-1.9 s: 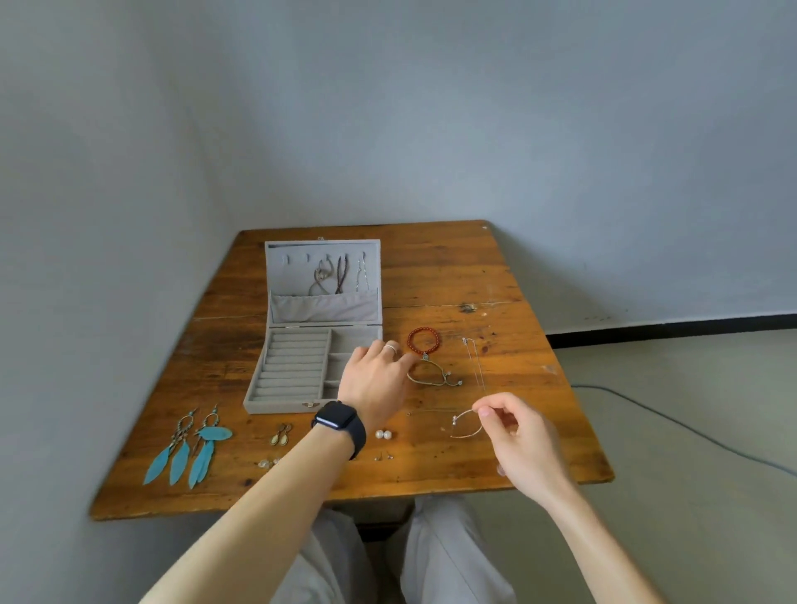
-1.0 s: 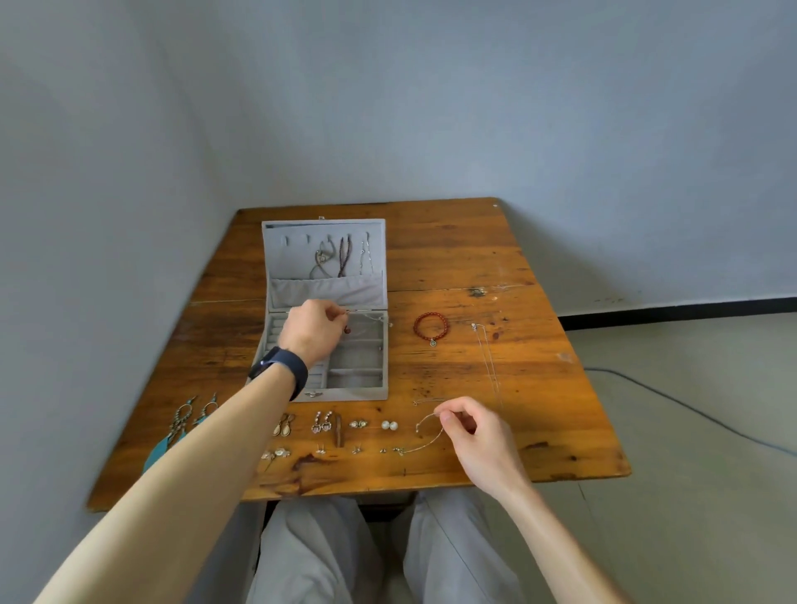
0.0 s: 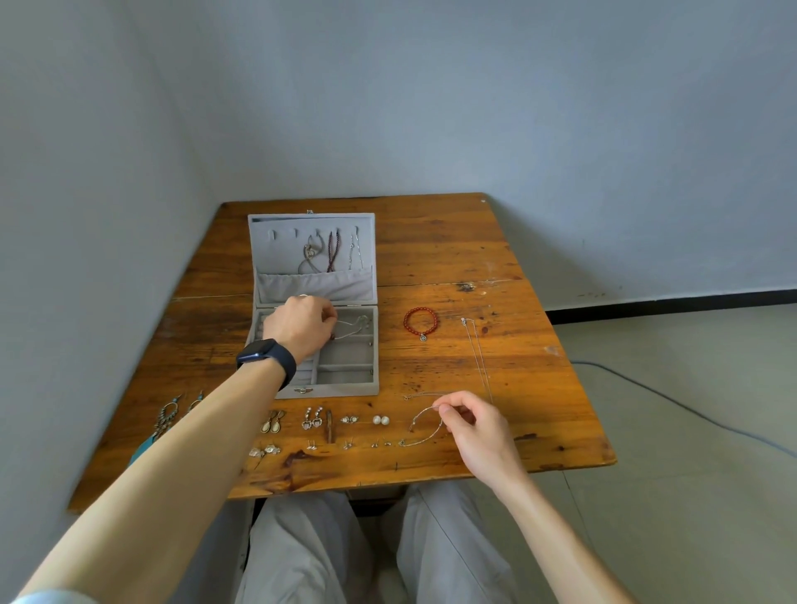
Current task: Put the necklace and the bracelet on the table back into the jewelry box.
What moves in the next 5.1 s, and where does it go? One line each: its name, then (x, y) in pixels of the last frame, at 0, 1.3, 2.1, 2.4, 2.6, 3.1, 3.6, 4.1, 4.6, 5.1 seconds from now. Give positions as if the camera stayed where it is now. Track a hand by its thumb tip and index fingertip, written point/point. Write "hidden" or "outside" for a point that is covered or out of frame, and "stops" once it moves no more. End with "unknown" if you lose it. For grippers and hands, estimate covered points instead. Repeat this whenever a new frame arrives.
thin silver bangle: (426, 425) (345, 329) (342, 352) stops
red bead bracelet: (421, 321) (421, 321) (421, 321) (421, 321) (421, 321) (421, 322) (419, 320) (367, 315) (331, 330) (331, 328)
left hand: (328, 312)/(332, 314) (296, 360)/(305, 339) (283, 371)/(291, 347) (285, 371)/(293, 348) (283, 372)/(294, 350) (286, 369)/(289, 338) stops
right hand: (442, 406)/(431, 404) (357, 313)/(349, 316) (361, 365)/(359, 358) (362, 359)/(358, 352) (363, 360)/(359, 355) (428, 326)/(428, 316) (427, 332)/(426, 330) (375, 311)/(372, 311) (348, 330)/(344, 325) (352, 330)/(341, 320)

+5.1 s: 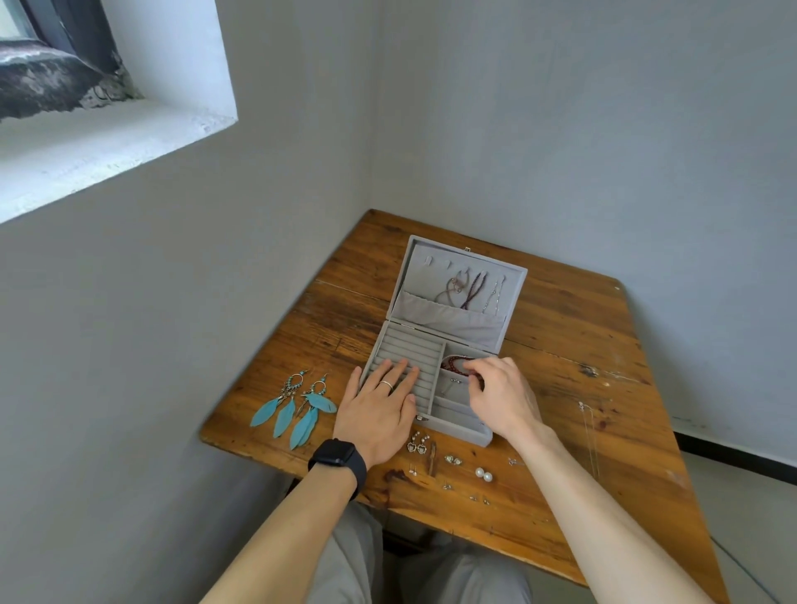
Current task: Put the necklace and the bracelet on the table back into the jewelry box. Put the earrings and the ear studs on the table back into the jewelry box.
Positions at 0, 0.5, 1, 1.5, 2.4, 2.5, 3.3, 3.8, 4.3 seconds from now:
turquoise feather earring: (279, 403) (279, 403) (281, 407) (283, 410) (340, 358) (342, 373) (422, 457) (435, 456) (443, 415)
turquoise feather earring: (311, 411) (311, 411) (311, 411) (310, 408) (351, 374) (368, 382) (495, 480) (475, 469) (476, 445)
left hand: (407, 389)/(414, 358) (408, 392)/(414, 361) (334, 356)/(348, 340) (314, 363)/(317, 356) (350, 301)/(354, 301) (369, 306)/(371, 305) (451, 380)/(452, 389) (454, 384)/(448, 390) (456, 354)/(452, 365)
right hand: (475, 373)/(464, 359) (474, 389)/(466, 371) (414, 382)/(414, 363) (324, 364)/(339, 356) (364, 320)/(363, 323) (376, 325)/(375, 328) (451, 392)/(461, 384) (454, 399)/(462, 382) (465, 374)/(453, 363)

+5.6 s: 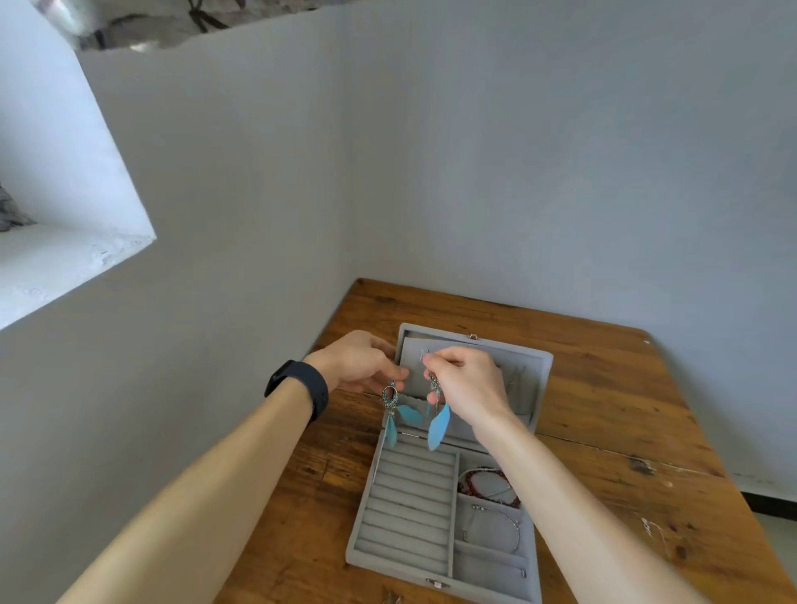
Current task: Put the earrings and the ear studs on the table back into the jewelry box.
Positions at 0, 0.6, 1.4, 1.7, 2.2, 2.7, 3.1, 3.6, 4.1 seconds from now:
turquoise feather earring: (395, 413) (394, 419) (394, 457) (396, 456) (396, 456) (396, 457) (396, 457) (396, 456) (410, 443)
turquoise feather earring: (437, 413) (423, 434) (431, 405) (422, 384) (420, 395) (414, 392) stops
left hand: (411, 373)/(398, 354) (406, 373)/(397, 367) (402, 408)/(407, 383) (394, 403)/(401, 391) (400, 399)/(404, 390) (401, 402)/(405, 389) (400, 402)/(406, 390) (401, 404)/(406, 390) (410, 399)/(406, 390)
right hand: (428, 351)/(422, 365) (419, 364)/(414, 382) (444, 396)/(445, 389) (432, 385)/(429, 375) (437, 405)/(440, 390) (432, 419)/(424, 393) (429, 404)/(423, 389) (427, 400)/(429, 397) (438, 416)/(428, 397)

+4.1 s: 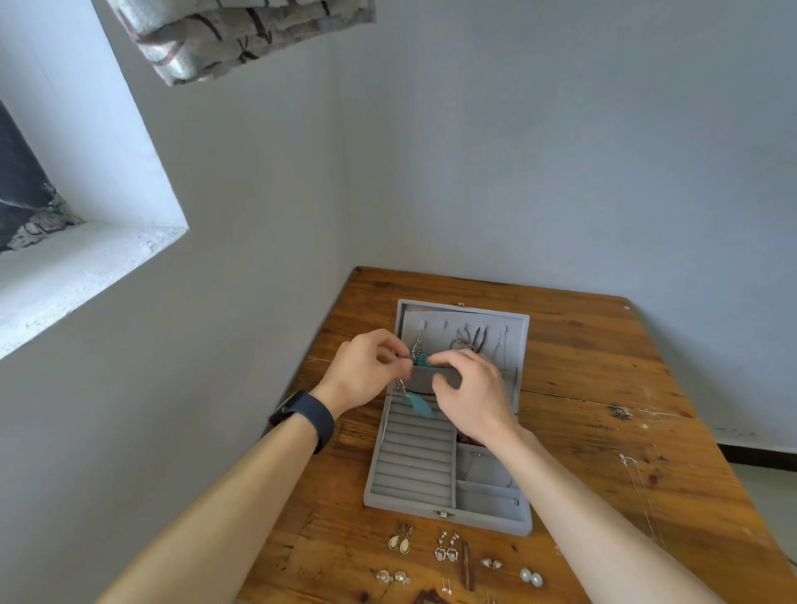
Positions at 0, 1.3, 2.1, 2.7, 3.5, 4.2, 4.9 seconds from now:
turquoise feather earring: (413, 399) (461, 431) (421, 354) (416, 372) (438, 352) (425, 357) (418, 351)
left hand: (411, 361)/(408, 353) (441, 373)/(439, 373) (406, 327)/(397, 301) (402, 328)/(397, 304) (406, 375)/(414, 353) (408, 370)/(411, 365) (410, 337)/(399, 309)
right hand: (437, 375)/(427, 360) (446, 375)/(439, 380) (432, 318)/(428, 321) (423, 327)/(424, 335) (451, 357)/(446, 344) (437, 361)/(433, 359) (424, 389)/(419, 362)

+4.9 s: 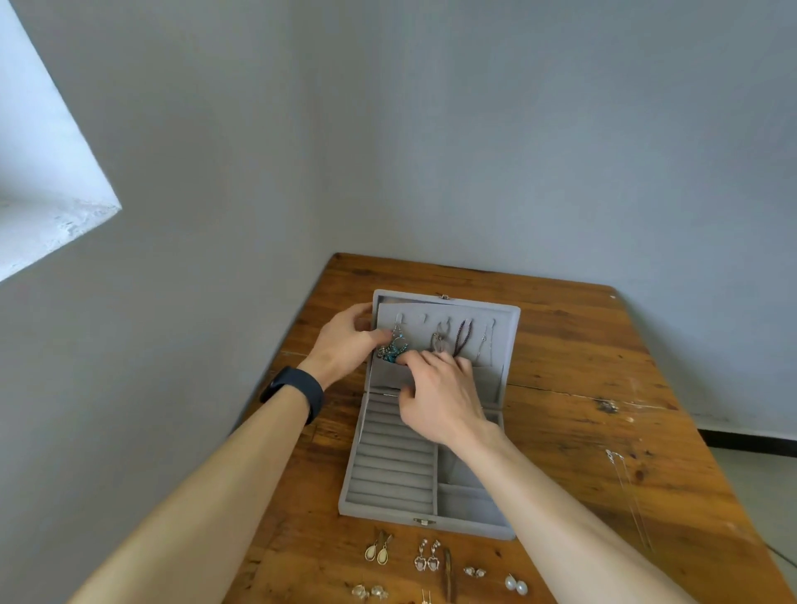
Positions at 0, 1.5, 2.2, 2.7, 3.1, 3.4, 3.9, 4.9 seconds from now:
gold teardrop earring: (371, 550) (371, 550) (328, 544) (295, 539) hidden hidden hidden (316, 514)
gold teardrop earring: (382, 554) (382, 554) (382, 554) (381, 557) (434, 481) (420, 457) (432, 430) (430, 424)
left hand: (391, 331)/(379, 301) (371, 445)/(377, 418) (372, 529)/(376, 525) (296, 522)/(300, 520) (289, 504)/(293, 503) (290, 508)/(295, 500) (297, 510)/(300, 501) (310, 499)/(316, 496)
right hand: (405, 387)/(399, 357) (463, 514)/(451, 475) (408, 557)/(405, 534) (393, 549)/(391, 541) (442, 477)/(429, 468) (427, 445)/(420, 445) (437, 416)/(426, 418) (518, 431)/(511, 427)

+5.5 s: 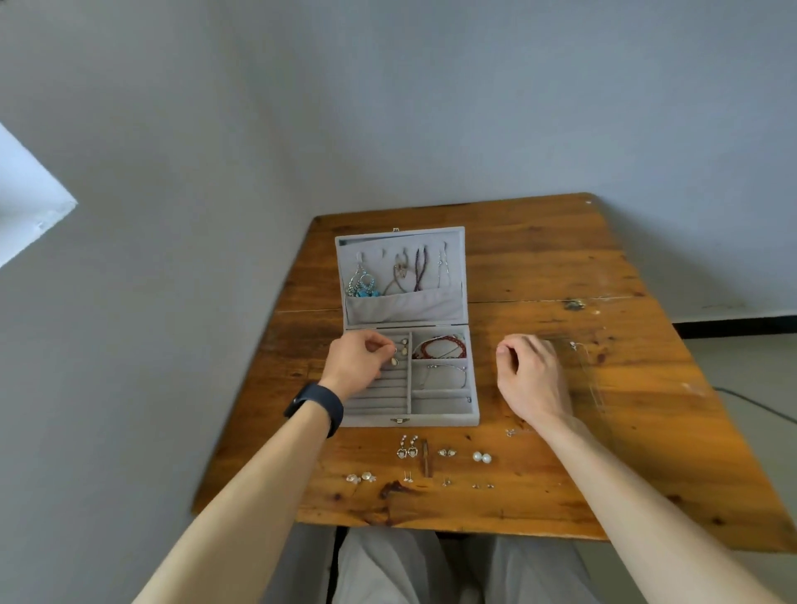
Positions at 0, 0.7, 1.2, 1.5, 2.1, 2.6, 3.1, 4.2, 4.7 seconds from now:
silver drop earring: (401, 450) (401, 450) (401, 450) (401, 450) (401, 450) (363, 444) (322, 438) (305, 430) (308, 429)
silver drop earring: (412, 450) (412, 450) (412, 450) (412, 450) (412, 450) (412, 450) hidden (365, 360) (368, 350)
left hand: (392, 344)/(394, 345) (396, 333)/(397, 338) (395, 335)/(393, 334) (393, 332)/(395, 335) (377, 425)/(380, 412) (396, 428)/(405, 414) (310, 425)/(316, 419) (288, 420)/(293, 413) (292, 420)/(296, 411)
right hand: (504, 352)/(501, 350) (500, 352)/(500, 351) (522, 315)/(499, 332) (518, 320)/(500, 339) (465, 430)/(460, 421) (417, 443)/(417, 423) (397, 435)/(400, 431) (359, 344)/(362, 346) (359, 338)/(363, 342)

